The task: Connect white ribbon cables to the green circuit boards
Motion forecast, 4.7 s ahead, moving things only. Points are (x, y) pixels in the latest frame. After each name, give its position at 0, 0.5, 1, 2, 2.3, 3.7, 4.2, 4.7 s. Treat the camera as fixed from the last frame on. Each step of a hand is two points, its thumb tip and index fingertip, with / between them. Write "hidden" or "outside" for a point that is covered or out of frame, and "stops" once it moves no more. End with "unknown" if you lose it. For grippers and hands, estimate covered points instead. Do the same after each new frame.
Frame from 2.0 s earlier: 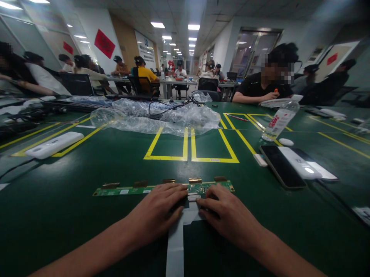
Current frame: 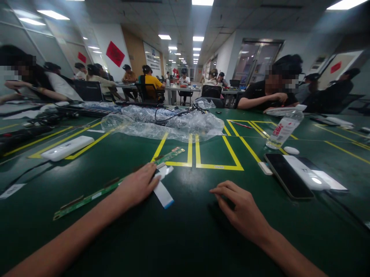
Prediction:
long green circuit board: (127, 181) (87, 160) (82, 166) (81, 168) (83, 168) (165, 196) stops
white ribbon cable with blue tip: (161, 189) (112, 162) (105, 170) (192, 234) (192, 234) (176, 240) (173, 239) (171, 238)
left hand: (160, 176)/(156, 167) (105, 161)/(97, 163) (99, 164)/(92, 161) (149, 166)/(145, 155) (119, 156)/(114, 149) (187, 209)/(192, 199) stops
right hand: (219, 197)/(209, 194) (218, 203)/(206, 196) (215, 206)/(202, 200) (215, 207)/(208, 201) (212, 209)/(207, 200) (209, 209)/(203, 197) (205, 208)/(208, 199) (202, 207)/(209, 201)

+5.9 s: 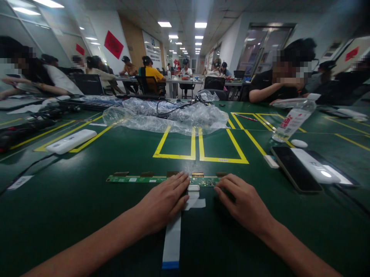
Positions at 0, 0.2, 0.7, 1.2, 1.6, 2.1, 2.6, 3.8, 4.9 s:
long green circuit board: (168, 180) (153, 169) (85, 158) (75, 159) (75, 159) (84, 159) (170, 180) (173, 185) (172, 187)
white ribbon cable with blue tip: (175, 219) (167, 197) (120, 157) (143, 173) (182, 224) (180, 227) (179, 231) (172, 227) (171, 225)
left hand: (186, 198)/(192, 179) (174, 178)/(175, 164) (119, 150)/(108, 145) (148, 163)/(140, 148) (186, 192)/(182, 171) (126, 151)/(115, 146) (193, 212)/(198, 187) (189, 200)/(193, 199) (188, 198)/(192, 199)
right hand: (218, 189)/(215, 190) (219, 192)/(214, 193) (218, 194)/(215, 197) (217, 194)/(213, 197) (213, 201)/(203, 194) (212, 211)/(201, 196) (212, 205)/(202, 200) (207, 202)/(205, 195) (207, 201)/(205, 194)

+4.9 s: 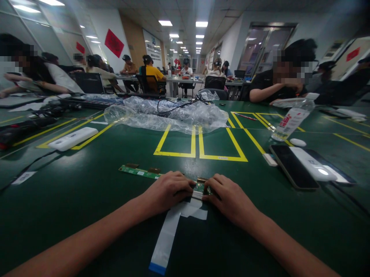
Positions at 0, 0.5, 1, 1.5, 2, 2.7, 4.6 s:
long green circuit board: (173, 182) (175, 180) (174, 179) (174, 179) (175, 179) (175, 180) (74, 158)
white ribbon cable with blue tip: (172, 219) (172, 218) (169, 217) (170, 219) (170, 219) (171, 218) (113, 154)
left hand: (189, 194)/(192, 194) (189, 194)/(192, 194) (187, 195)/(196, 191) (189, 194)/(193, 194) (188, 193)/(192, 195) (189, 193)/(192, 194) (112, 148)/(92, 148)
right hand: (207, 197)/(205, 190) (205, 195)/(206, 191) (210, 206)/(196, 193) (209, 202)/(197, 189) (206, 197)/(201, 191) (205, 195)/(203, 197) (218, 190)/(211, 188)

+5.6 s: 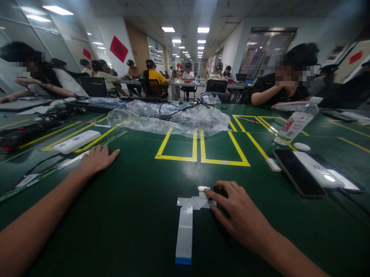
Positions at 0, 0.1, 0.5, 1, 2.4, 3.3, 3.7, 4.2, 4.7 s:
long green circuit board: (78, 158) (87, 159) (168, 175) (172, 179) (170, 183) (85, 159) (80, 159) stops
white ribbon cable with blue tip: (186, 217) (185, 219) (186, 221) (184, 222) (178, 221) (119, 156) (126, 157) (185, 221) (185, 221)
left hand: (122, 148)/(114, 148) (132, 151)/(125, 147) (194, 211)/(196, 184) (181, 199)/(191, 181) (191, 217)/(193, 185) (120, 150)/(111, 147) (129, 152)/(111, 146) (193, 215)/(191, 180) (123, 148)/(125, 142)
right hand: (215, 206)/(205, 191) (214, 207)/(204, 192) (210, 217)/(202, 192) (206, 223)/(199, 191) (195, 222)/(196, 188) (218, 197)/(212, 187) (216, 199)/(210, 189) (210, 215)/(201, 194) (207, 224)/(200, 193)

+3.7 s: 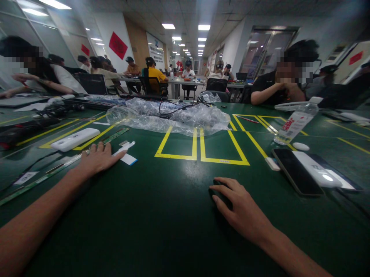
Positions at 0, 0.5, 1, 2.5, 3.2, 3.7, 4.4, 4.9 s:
long green circuit board: (78, 157) (78, 157) (77, 158) (167, 185) (165, 186) (165, 185) (166, 185) (160, 177)
white ribbon cable with blue tip: (125, 155) (184, 219) (185, 219) (187, 220) (189, 218) (188, 219) (187, 218) (180, 207)
left hand: (128, 150)/(110, 144) (193, 213)/(191, 178) (122, 146)/(124, 140) (192, 218)/(195, 183) (192, 218)/(196, 183) (191, 215)/(196, 181) (189, 210)/(194, 182) (183, 194)/(184, 175)
right hand: (215, 197)/(209, 188) (209, 213)/(201, 192) (206, 222)/(200, 191) (204, 210)/(197, 188) (204, 202)/(197, 185) (209, 199)/(202, 184) (208, 201)/(202, 186) (215, 197)/(207, 186)

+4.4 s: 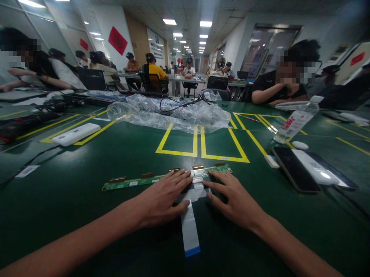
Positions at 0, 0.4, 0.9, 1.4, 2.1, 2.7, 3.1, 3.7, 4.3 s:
long green circuit board: (169, 178) (164, 170) (113, 159) (69, 156) (77, 152) (77, 152) (75, 153) (177, 171) hidden
white ribbon cable with blue tip: (188, 212) (181, 201) (151, 154) (116, 144) (162, 165) (186, 215) stops
left hand: (190, 203)/(195, 177) (184, 188)/(186, 171) (148, 150)/(141, 145) (113, 143)/(97, 145) (160, 167)/(154, 147) (183, 203)/(193, 171) (120, 142)/(110, 140) (187, 201)/(196, 175) unknown
right hand: (209, 195)/(203, 181) (216, 192)/(208, 181) (216, 194)/(208, 185) (216, 193)/(208, 185) (216, 194)/(208, 186) (212, 207)/(201, 184) (205, 220)/(196, 192) (205, 219)/(196, 192) (204, 217)/(198, 191)

